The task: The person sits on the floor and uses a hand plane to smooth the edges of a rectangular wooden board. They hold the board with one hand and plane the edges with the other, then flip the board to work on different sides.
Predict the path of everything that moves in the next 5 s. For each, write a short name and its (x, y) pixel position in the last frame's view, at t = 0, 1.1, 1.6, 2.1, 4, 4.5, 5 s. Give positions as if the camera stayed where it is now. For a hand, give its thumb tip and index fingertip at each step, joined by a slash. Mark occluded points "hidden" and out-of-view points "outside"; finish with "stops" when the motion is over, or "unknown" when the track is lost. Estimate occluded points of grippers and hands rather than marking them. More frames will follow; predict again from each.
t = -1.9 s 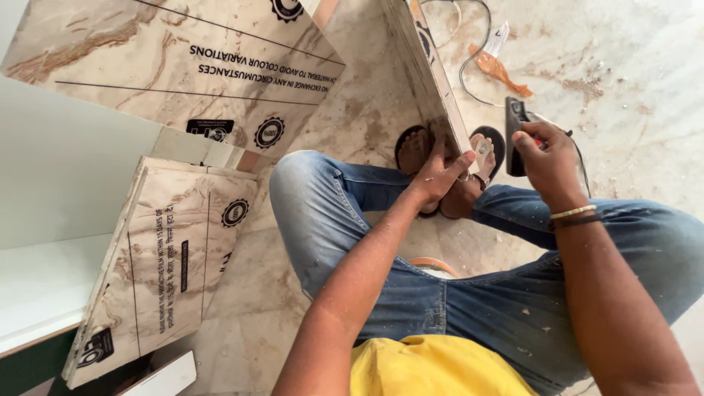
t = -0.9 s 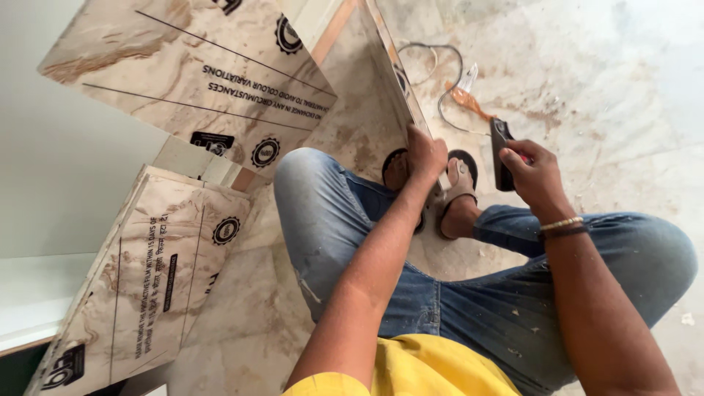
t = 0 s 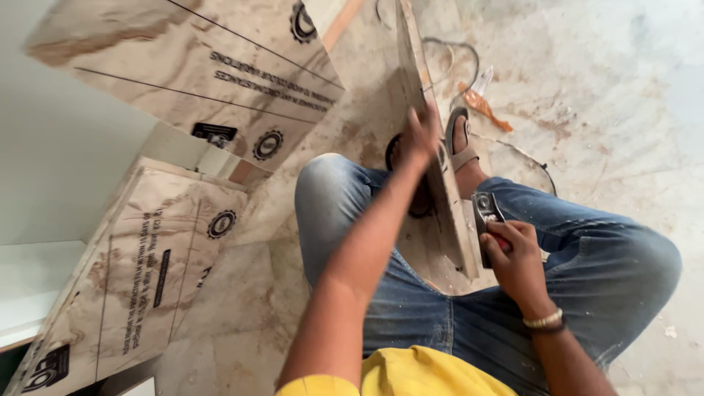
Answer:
marble-patterned wooden board: (436, 148) (445, 147) (447, 135) (452, 137) (441, 133) (434, 125) (438, 122)
small black and red hand plane: (491, 228) (468, 182) (461, 144) (442, 48) (433, 38) (464, 178) (460, 132)
left hand: (435, 107)/(425, 105) (479, 256)/(447, 208) (477, 260)/(453, 204) (453, 230)/(447, 218) (436, 120)/(421, 68) (433, 133)/(420, 83) (432, 123)/(419, 74)
right hand: (485, 238)/(491, 224) (459, 199)/(464, 183) (453, 161)/(459, 151) (441, 67)/(448, 59) (434, 58)/(440, 55) (455, 197)/(459, 184) (457, 168)/(459, 156)

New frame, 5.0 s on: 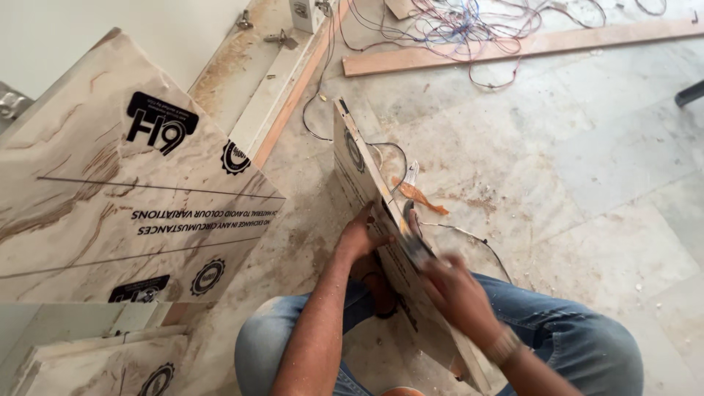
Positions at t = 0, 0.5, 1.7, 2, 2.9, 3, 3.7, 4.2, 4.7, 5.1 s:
marble-patterned wooden board: (396, 242) (404, 238) (426, 271) (422, 268) (394, 281) (391, 277) (398, 268) (402, 264) stops
small black and red hand plane: (422, 255) (467, 314) (469, 310) (462, 315) (392, 230) (389, 230) (460, 369) (407, 246) (399, 214) (461, 347)
left hand: (392, 244)/(369, 202) (395, 254)/(374, 230) (401, 289)/(387, 264) (392, 237)/(379, 200) (351, 196)/(360, 190) (349, 200)/(364, 201) (387, 261)/(404, 256) (392, 252)/(409, 251) (402, 255)/(411, 256) (397, 256)/(413, 260)
right hand: (429, 291)/(428, 277) (468, 342)/(467, 321) (467, 336)/(467, 315) (460, 339)/(459, 318) (391, 252)/(392, 240) (389, 250)/(391, 238) (455, 394)/(456, 375) (407, 271)/(410, 261) (401, 233)/(405, 224) (461, 378)/(462, 358)

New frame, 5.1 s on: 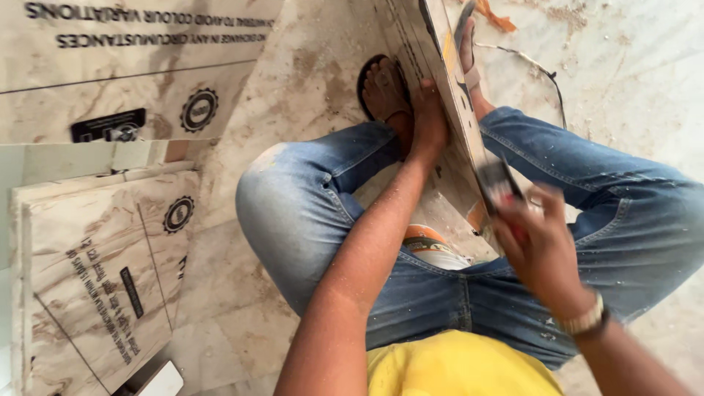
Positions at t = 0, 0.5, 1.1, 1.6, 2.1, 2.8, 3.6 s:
marble-patterned wooden board: (445, 93) (436, 100) (424, 94) (437, 79) (447, 96) (452, 99) (456, 102)
small black and red hand plane: (504, 198) outside (429, 27) (499, 211) (438, 6) hidden hidden
left hand: (430, 83)/(449, 88) (427, 87)/(433, 87) (417, 85)/(426, 81) (419, 76)/(431, 77) (432, 78)/(433, 85) (428, 82)/(426, 83) (437, 93)/(441, 93)
right hand: (497, 229)/(502, 209) outside (435, 66)/(442, 57) (486, 235)/(491, 216) (434, 15)/(439, 7) outside/(434, 15) outside

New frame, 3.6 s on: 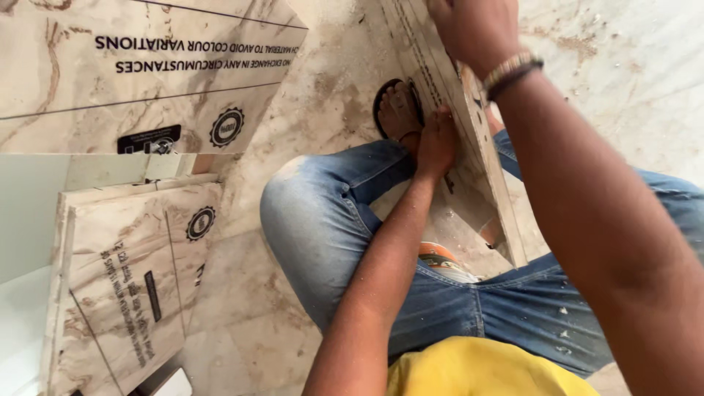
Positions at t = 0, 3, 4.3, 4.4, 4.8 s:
marble-patterned wooden board: (462, 121) (457, 98) (429, 88) (435, 95) (437, 97)
small black and red hand plane: hidden hidden hidden outside (458, 102)
left hand: (445, 114)/(449, 114) (530, 235)/(490, 179) (487, 203)/(461, 199) (487, 208)/(462, 193) (493, 212)/(462, 164)
right hand: outside/(447, 11) outside unknown

